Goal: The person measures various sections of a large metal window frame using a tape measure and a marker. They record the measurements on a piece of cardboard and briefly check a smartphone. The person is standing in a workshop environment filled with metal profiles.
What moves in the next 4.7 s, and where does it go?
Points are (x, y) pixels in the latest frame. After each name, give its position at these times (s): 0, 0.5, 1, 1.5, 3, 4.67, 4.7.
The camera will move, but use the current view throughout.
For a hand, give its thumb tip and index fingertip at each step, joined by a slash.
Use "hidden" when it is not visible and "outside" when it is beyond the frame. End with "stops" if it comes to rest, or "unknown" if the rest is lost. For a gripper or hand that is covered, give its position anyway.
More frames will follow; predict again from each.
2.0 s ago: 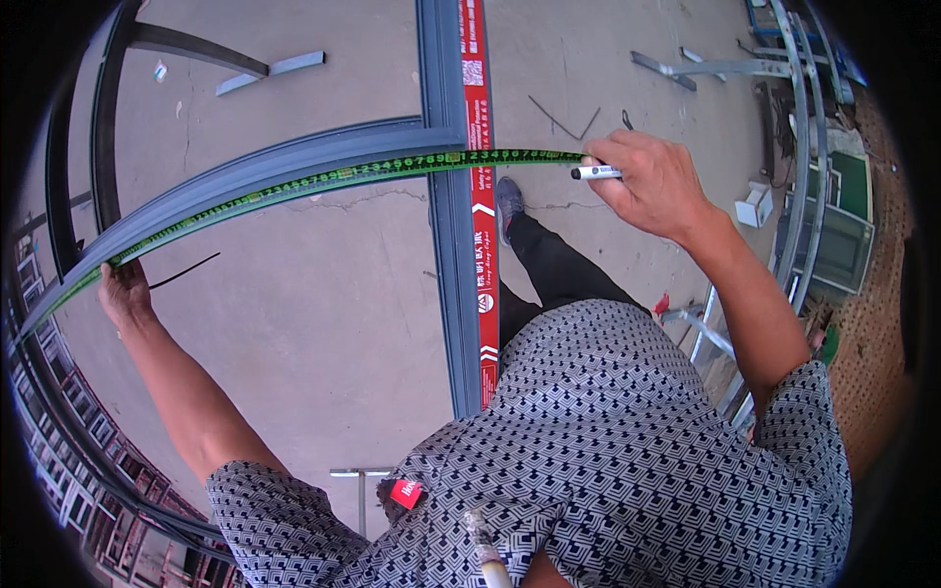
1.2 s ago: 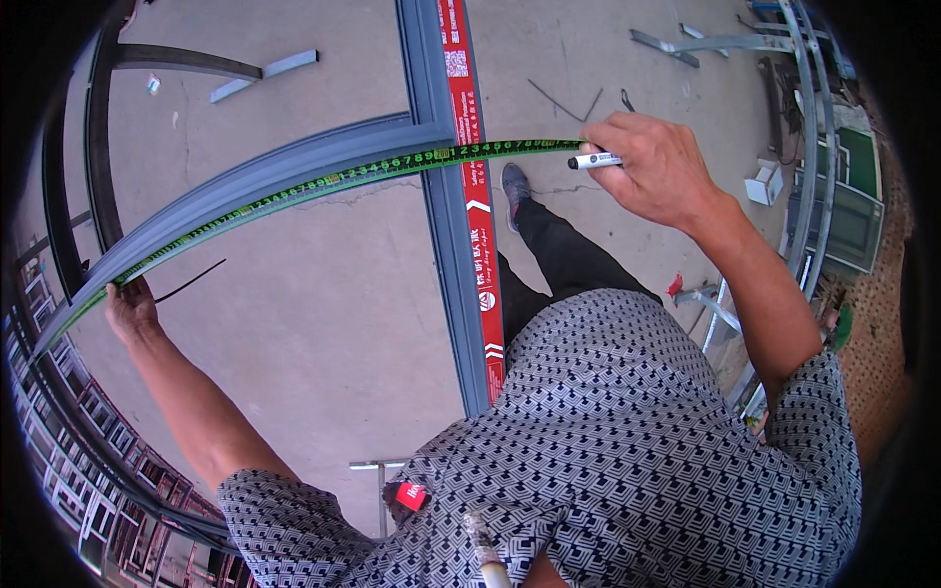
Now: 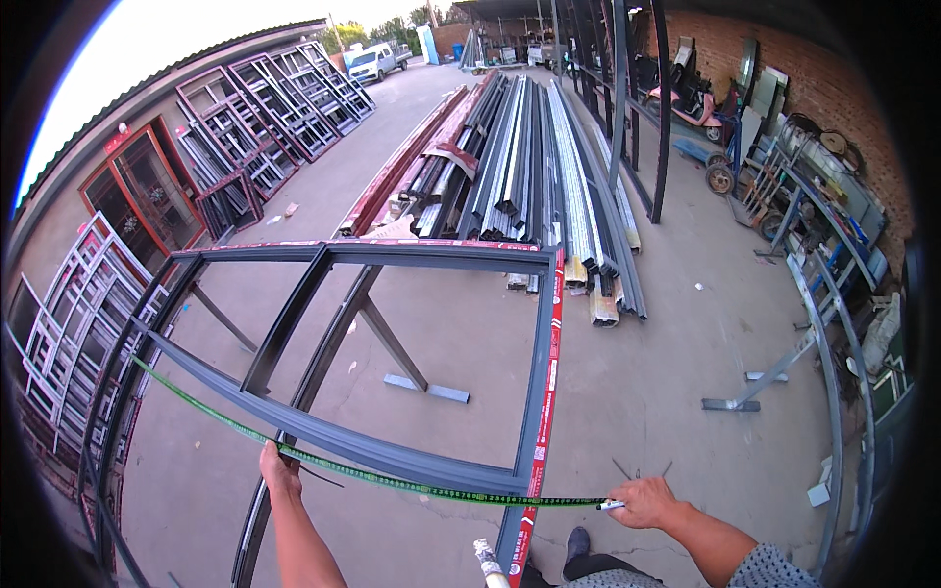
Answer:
green tape measure with black case: (360, 473) (394, 475) (430, 435) (416, 350) (441, 229) (396, 267) (394, 267)
white marker pen: (612, 506) (636, 498) (651, 459) (651, 380) (572, 206) (412, 204) (410, 205)
left hand: (268, 438)/(277, 436) (363, 462)/(377, 468) (446, 433)/(459, 440) (458, 351)/(472, 359) (552, 205)/(558, 214) (428, 233)/(438, 232) (427, 233)/(437, 231)
right hand: (615, 510)/(616, 504) (638, 502)/(635, 498) (654, 462)/(652, 460) (650, 381)/(651, 383) (572, 206)/(575, 212) (401, 204)/(411, 217) (398, 206)/(408, 219)

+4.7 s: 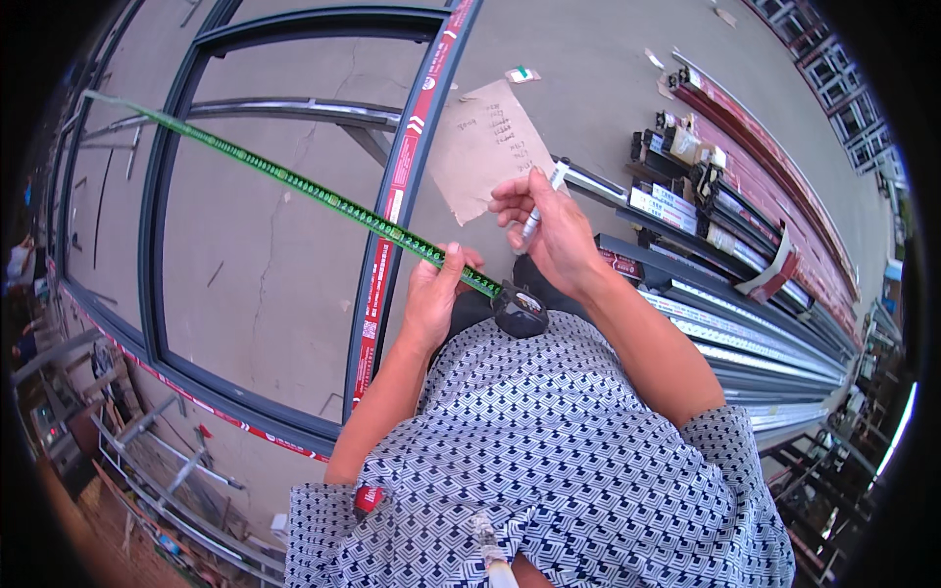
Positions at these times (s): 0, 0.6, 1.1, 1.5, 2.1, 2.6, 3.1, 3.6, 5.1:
green tape measure with black case: (324, 196) (338, 172) (338, 163) (336, 156) (334, 154) (319, 154) (281, 180) (281, 190) (269, 200)
white marker pen: (544, 201) (489, 175) (495, 169) (492, 160) (492, 158) (480, 174) (549, 98) (499, 138) (483, 163)
translucent marker cap: (528, 229) (480, 207) (478, 196) (469, 193) (466, 193) (455, 205) (409, 223) (402, 221) (375, 227)
left hand: (453, 245)/(468, 263) (455, 211)/(470, 226) (447, 199)/(466, 217) (438, 189)/(459, 210) (434, 185)/(459, 209) (422, 198)/(445, 221) (378, 216)/(398, 239) (369, 216)/(390, 239) (344, 224)/(362, 245)
right hand: (539, 171)/(499, 196) (471, 154)/(469, 197) (481, 148)/(482, 183) (477, 137)/(479, 174) (480, 138)/(478, 170) (457, 169)/(477, 200) (531, 87)/(535, 115) (478, 133)/(474, 143) (460, 165)/(464, 158)

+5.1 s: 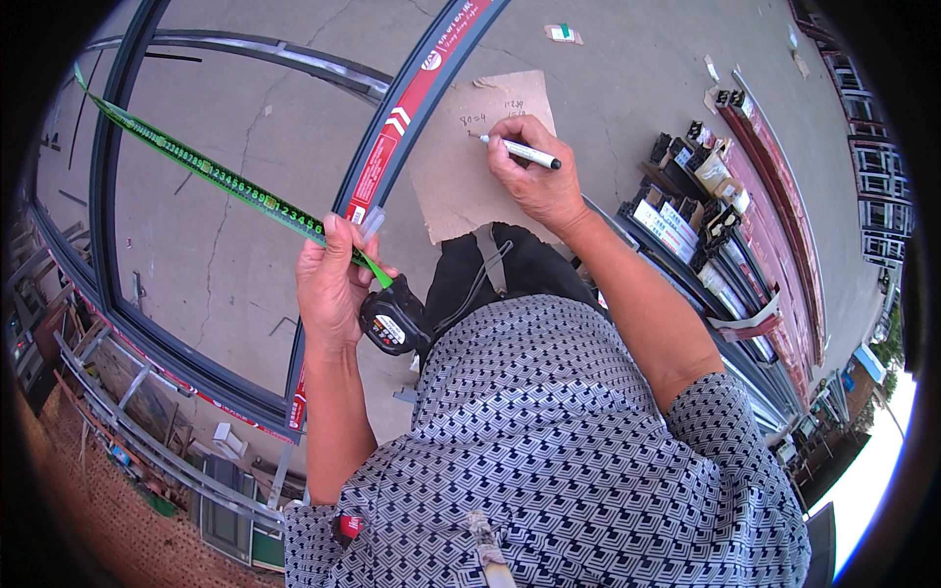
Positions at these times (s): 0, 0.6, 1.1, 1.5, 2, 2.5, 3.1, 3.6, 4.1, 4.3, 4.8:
green tape measure with black case: (228, 179) (229, 181) (227, 181) (226, 182) (222, 179) (218, 176) (212, 175) (202, 183) (191, 183) (208, 178) (207, 178)
white marker pen: (522, 151) (524, 149) (529, 149) (527, 149) (528, 150) (547, 168) (457, 214) (419, 258) (422, 253) (441, 225) (516, 169)
translucent marker cap: (372, 222) (368, 224) (368, 224) (367, 226) (368, 226) (370, 226) (392, 252) (390, 266) (393, 260) (410, 239) (496, 195)
right hand: (493, 147)/(499, 139) (494, 145)/(500, 139) (497, 145)/(502, 138) (496, 143)/(502, 139) (499, 144)/(504, 139) (512, 152)/(517, 149) (432, 192)/(437, 201) (400, 233)/(414, 246) (390, 229)/(406, 252) (419, 192)/(428, 223) (507, 154)/(522, 179)

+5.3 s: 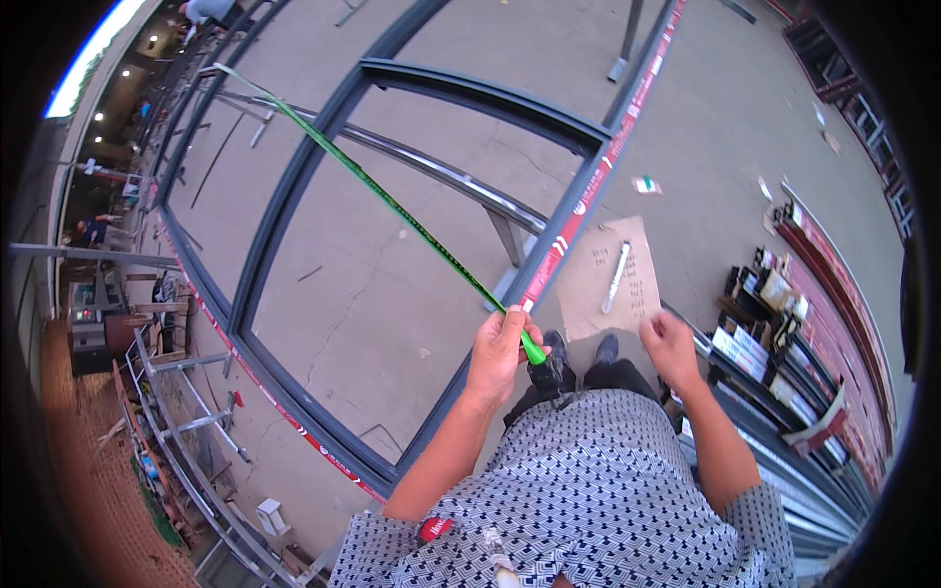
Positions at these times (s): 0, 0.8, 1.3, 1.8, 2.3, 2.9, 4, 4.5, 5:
green tape measure with black case: (404, 215) (377, 258) (349, 220) (316, 174) (280, 121) (452, 249) (400, 222) (421, 228) (425, 230)
black smartphone: hidden hidden hidden hidden (616, 545) (593, 350) (509, 369) (519, 348) (589, 356)
left hand: (516, 308)/(528, 321) (436, 288)/(442, 295) (517, 287)/(524, 300) (526, 290)/(541, 307) (471, 289)/(489, 308) (505, 316)/(547, 315) (434, 314)/(536, 310) (452, 312)/(536, 295) (461, 288)/(520, 286)
right hand: (646, 324)/(651, 333) (635, 491)/(628, 489) (618, 498)/(609, 496) (599, 506)/(591, 503) (616, 564)/(615, 569) (583, 415)/(618, 409) (535, 393)/(574, 319) (512, 413)/(563, 336) (569, 412)/(614, 343)

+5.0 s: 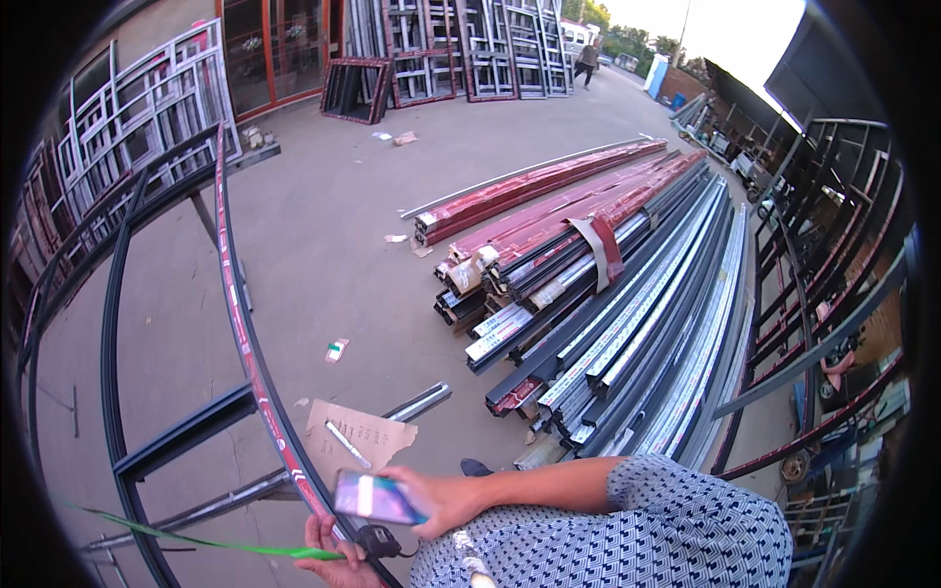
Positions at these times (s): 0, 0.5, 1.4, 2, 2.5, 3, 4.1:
green tape measure with black case: (235, 547) (214, 547) (246, 556) (246, 553) (219, 549) (197, 539) (238, 554)
black smartphone: (381, 498) (590, 498) hidden hidden hidden hidden hidden
left hand: (288, 554)/(311, 517) (279, 550)/(306, 523) (295, 561)/(317, 538) (309, 553)/(328, 527) (320, 529)/(337, 505) (325, 529)/(340, 506) (339, 537)/(351, 529)
right hand: (421, 531)/(383, 474) (608, 508)/(587, 505) (596, 511)/(593, 521) (564, 440)/(562, 441) (411, 533)/(381, 507) (402, 515)/(402, 522) (441, 530)/(442, 513)

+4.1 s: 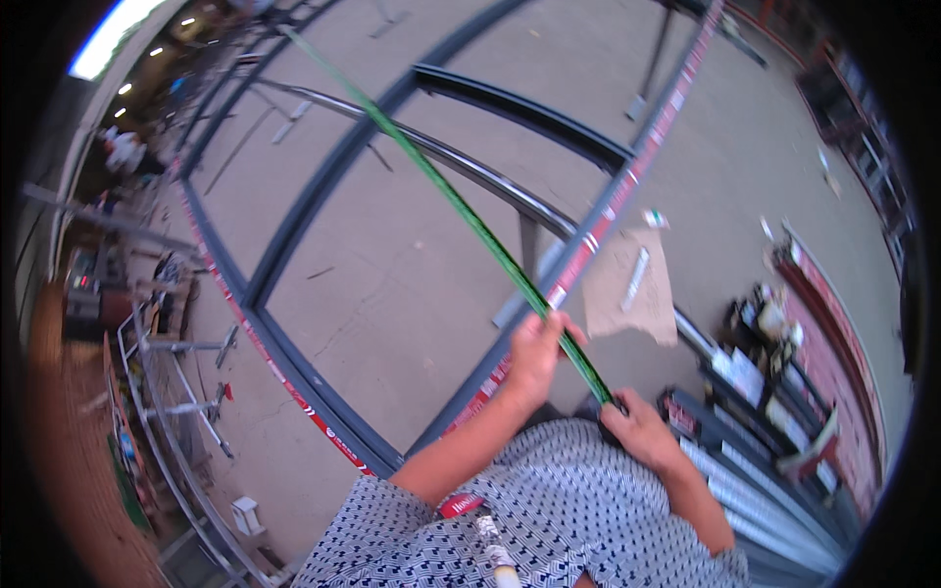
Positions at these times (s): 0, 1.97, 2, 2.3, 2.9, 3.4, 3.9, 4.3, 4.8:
green tape measure with black case: (468, 216) (516, 246) (520, 248) (543, 241) (575, 231) (627, 239) (691, 224) (671, 218) (637, 195)
left hand: (554, 313)/(564, 321) (584, 316)/(599, 331) (591, 325)/(605, 341) (632, 371)/(634, 385) (669, 386)/(664, 397) (681, 336)/(673, 355) (606, 311)/(584, 302) (614, 307)/(589, 299) (614, 312)/(598, 308)
right hand: (604, 412)/(611, 403) (643, 429)/(644, 412) (642, 428)/(643, 412) (645, 420)/(641, 416) (676, 402)/(669, 401) (694, 402)/(686, 405) (703, 387)/(695, 388) (692, 346)/(682, 350) (676, 320)/(668, 324)

